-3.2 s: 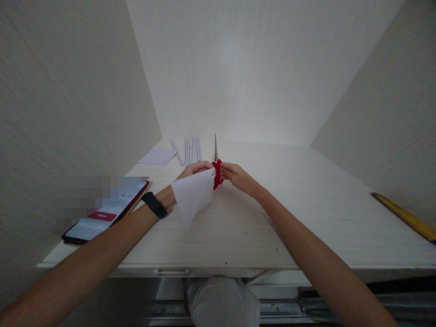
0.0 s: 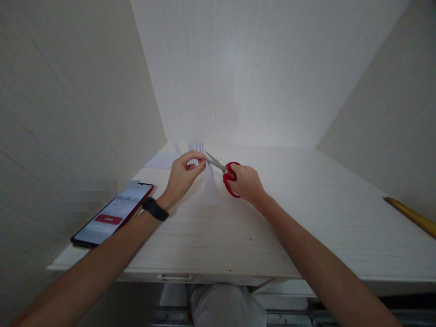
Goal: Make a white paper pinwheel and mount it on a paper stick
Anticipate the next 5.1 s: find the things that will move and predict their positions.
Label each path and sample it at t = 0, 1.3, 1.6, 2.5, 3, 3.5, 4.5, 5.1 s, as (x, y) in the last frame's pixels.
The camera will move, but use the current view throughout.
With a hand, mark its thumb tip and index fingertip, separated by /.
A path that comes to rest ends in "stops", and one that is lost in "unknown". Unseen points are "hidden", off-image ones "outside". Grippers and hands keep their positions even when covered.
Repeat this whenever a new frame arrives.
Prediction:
red-handled scissors: (225, 171) (226, 171) (227, 171) (227, 169) (228, 168) (228, 169) (237, 161) (227, 170)
white paper square with diagonal cuts: (210, 186) (202, 190) (203, 190) (203, 190) (203, 189) (203, 189) (208, 190) (214, 203)
left hand: (206, 163)/(207, 162) (205, 164)/(207, 162) (205, 164)/(207, 163) (209, 162)/(208, 163) (208, 162)/(207, 163) (207, 163)/(208, 163) (210, 165)/(209, 167) (216, 176)/(216, 178)
right hand: (229, 177)/(230, 177) (229, 177)/(233, 177) (229, 177)/(234, 178) (229, 174)/(233, 173) (229, 174)/(233, 173) (230, 174)/(233, 173) (225, 161)/(224, 171) (215, 180)/(220, 182)

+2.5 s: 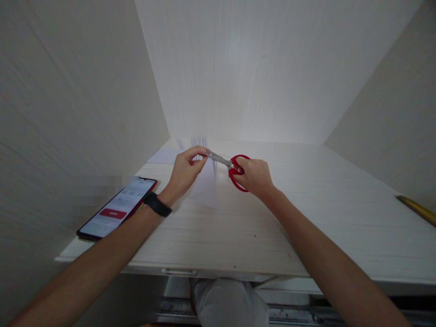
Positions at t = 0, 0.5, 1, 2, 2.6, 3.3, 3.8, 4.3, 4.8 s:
red-handled scissors: (231, 164) (231, 164) (232, 165) (241, 157) (231, 166) stops
white paper square with diagonal cuts: (206, 185) (206, 185) (206, 185) (211, 186) (218, 199) (219, 195) (217, 198) stops
left hand: (213, 157)/(211, 158) (211, 157)/(211, 158) (211, 158)/(211, 158) (214, 160)/(213, 162) (219, 171)/(220, 173) (221, 172)/(222, 173) (221, 170)/(219, 174) stops
right hand: (233, 170)/(237, 169) (233, 170)/(237, 169) (233, 170)/(237, 169) (229, 157)/(227, 167) (219, 176)/(224, 178) (221, 175)/(226, 176) (219, 178)/(224, 179) stops

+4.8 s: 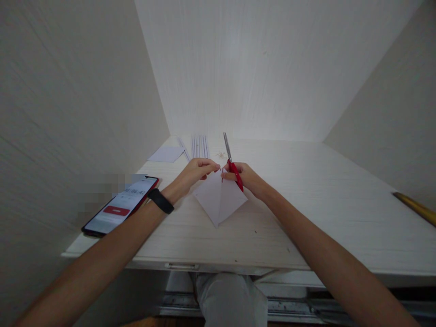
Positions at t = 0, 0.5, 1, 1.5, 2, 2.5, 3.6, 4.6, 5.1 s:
red-handled scissors: (231, 163) (241, 155) (247, 154) (246, 155) (241, 158) (238, 160) (237, 160) (234, 163) (232, 165)
white paper square with diagonal cuts: (219, 196) (220, 185) (214, 170) (217, 176) (224, 190) (221, 192) (219, 195) (217, 199) (216, 201)
left hand: (220, 166)/(219, 172) (219, 167)/(215, 168) (207, 159)/(204, 160) (215, 166)/(212, 160) (219, 182)/(221, 175) (223, 181)/(223, 177) (223, 175)/(220, 177) (224, 176)/(221, 178) (224, 177)/(221, 180)
right hand: (220, 176)/(224, 177) (228, 161)/(227, 167) (234, 158)/(236, 162) (233, 160)/(235, 165) (229, 165)/(233, 170) (226, 167)/(228, 172) (226, 168)/(227, 173) (223, 173)/(226, 176) (221, 176)/(225, 179)

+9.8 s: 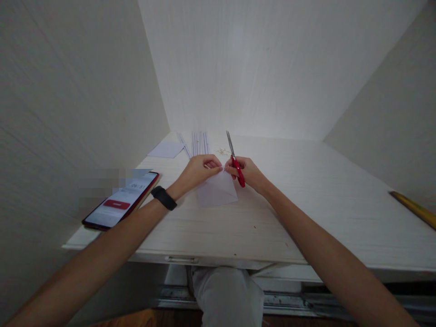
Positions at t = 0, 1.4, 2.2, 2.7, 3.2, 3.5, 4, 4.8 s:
red-handled scissors: (234, 160) (234, 159) (246, 151) stops
white paper square with diagonal cuts: (216, 188) (218, 189) (222, 182) (229, 188) (231, 188) (229, 188) (222, 185) (221, 185)
left hand: (223, 169)/(221, 169) (223, 168)/(223, 171) (225, 160)/(222, 161) (226, 163)/(221, 159) (227, 161)/(220, 159) (228, 163)/(221, 158) (227, 163)/(224, 161) (227, 164)/(224, 160)
right hand: (225, 168)/(227, 170) (226, 167)/(229, 170) (232, 155)/(231, 161) (227, 162)/(226, 162) (228, 162)/(227, 162) (227, 162)/(228, 162) (227, 161)/(230, 164) (229, 156)/(231, 163)

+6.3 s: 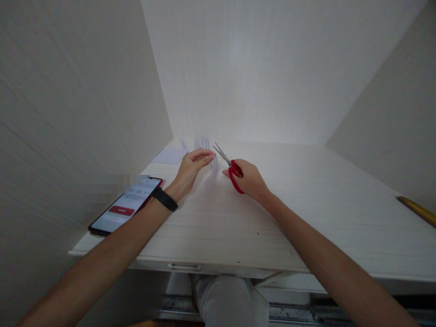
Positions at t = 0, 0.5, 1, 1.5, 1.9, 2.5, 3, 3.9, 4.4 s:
white paper square with diagonal cuts: (210, 176) (217, 176) (220, 176) (219, 177) (219, 177) (219, 177) (220, 178) (217, 175) (217, 175)
right hand: (224, 171)/(232, 172) (227, 171)/(231, 167) (228, 171)/(232, 168) (229, 171)/(232, 167) (231, 171)/(234, 167) (234, 170)/(234, 167) stops

